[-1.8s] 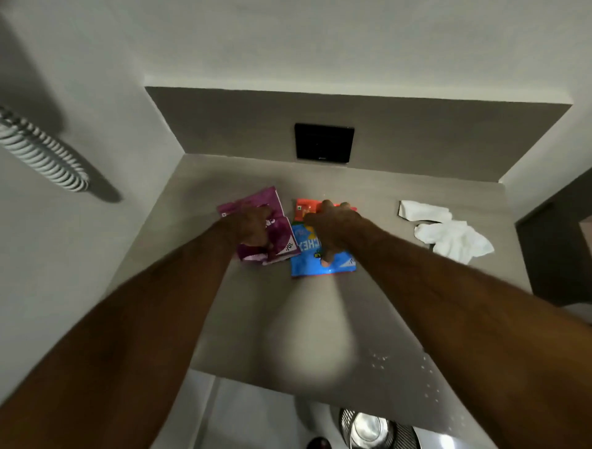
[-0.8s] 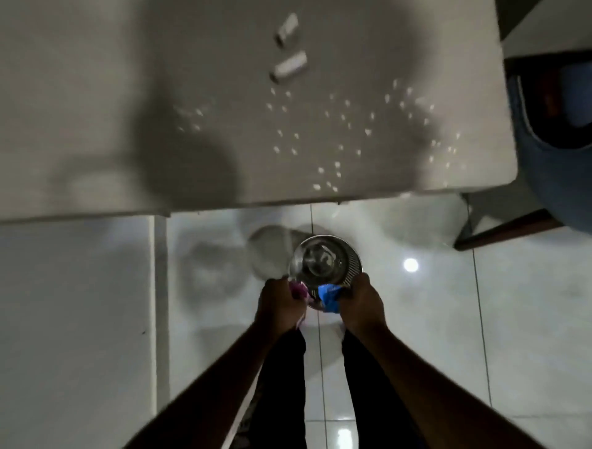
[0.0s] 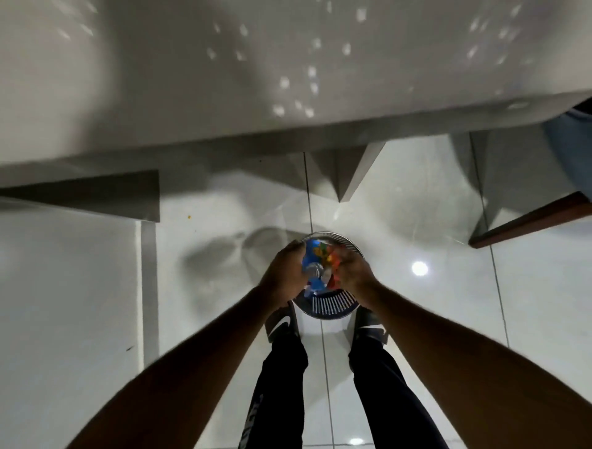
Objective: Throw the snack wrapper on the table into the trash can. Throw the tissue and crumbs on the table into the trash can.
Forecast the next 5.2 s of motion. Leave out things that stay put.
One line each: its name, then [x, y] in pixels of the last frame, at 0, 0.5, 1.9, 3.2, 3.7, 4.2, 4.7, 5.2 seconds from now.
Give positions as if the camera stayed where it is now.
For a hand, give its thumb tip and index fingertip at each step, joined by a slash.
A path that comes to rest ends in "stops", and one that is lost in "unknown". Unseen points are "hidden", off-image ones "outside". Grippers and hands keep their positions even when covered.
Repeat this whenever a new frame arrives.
longer white cigarette butt: outside outside outside outside outside [164, 75] hidden hidden
left hand: [311, 270]/[312, 251] [256, 276]/[310, 207] unknown
right hand: [334, 262]/[327, 259] [368, 304]/[310, 194] unknown

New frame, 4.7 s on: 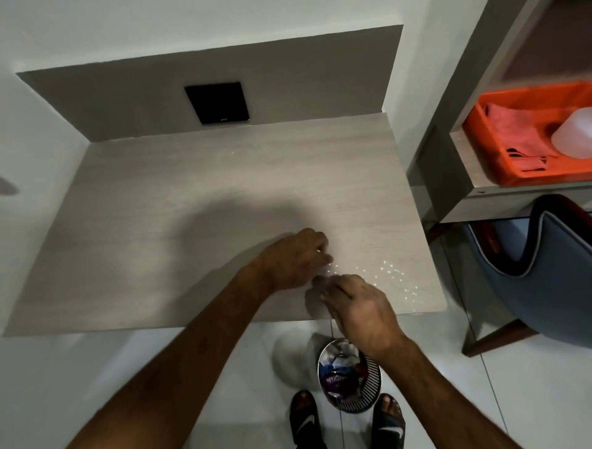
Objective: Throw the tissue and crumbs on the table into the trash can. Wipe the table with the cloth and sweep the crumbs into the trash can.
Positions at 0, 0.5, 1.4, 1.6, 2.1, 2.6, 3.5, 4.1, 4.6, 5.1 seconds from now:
metal mesh trash can: [349, 375] [349, 375] [349, 375] [349, 375] [349, 375] [349, 375] [349, 375] [347, 375] [361, 369] [366, 364]
coral pink cleaning cloth: [518, 136] [518, 136] [518, 136] [518, 136] [518, 136] [513, 132] [479, 259] [391, 386] [414, 413] [510, 292]
left hand: [313, 265]/[323, 261] [341, 363]/[347, 355] [361, 375]/[356, 348] [401, 363]/[402, 331] [442, 182]/[416, 132] [419, 157]/[387, 130] [487, 305]/[471, 266] [336, 395]/[310, 405] [350, 391]/[333, 365] [357, 367]/[322, 351]
right hand: [329, 301]/[327, 290] [370, 360]/[367, 351] [385, 376]/[386, 357] [437, 383]/[448, 353] [557, 179]/[591, 142] [509, 128]/[522, 123] [491, 266]/[485, 242] [389, 371]/[387, 366] [420, 399]/[428, 389] [516, 282]/[517, 243]

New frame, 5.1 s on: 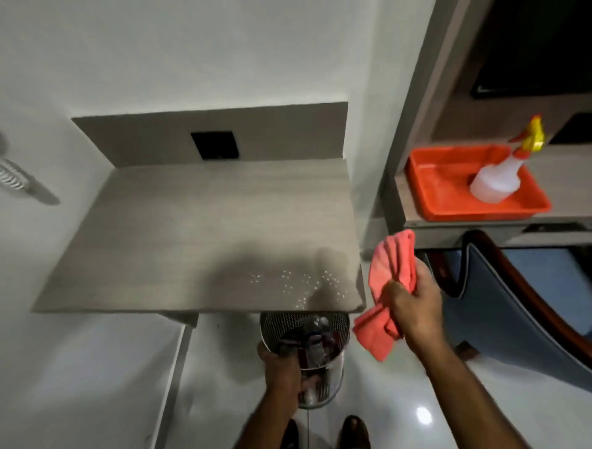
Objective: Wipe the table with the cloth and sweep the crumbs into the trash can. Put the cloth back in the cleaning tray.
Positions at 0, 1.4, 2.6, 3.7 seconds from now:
metal mesh trash can: [306, 352] [270, 361] [324, 372] [337, 364]
coral pink cleaning cloth: [388, 292] [264, 285] [336, 380] [428, 243]
left hand: [296, 351]/[273, 339] [246, 359]/[237, 348] [319, 383]/[313, 385] [431, 188]/[438, 199]
right hand: [392, 285]/[393, 259] [259, 308]/[245, 277] [341, 404]/[341, 374] [402, 262]/[422, 245]

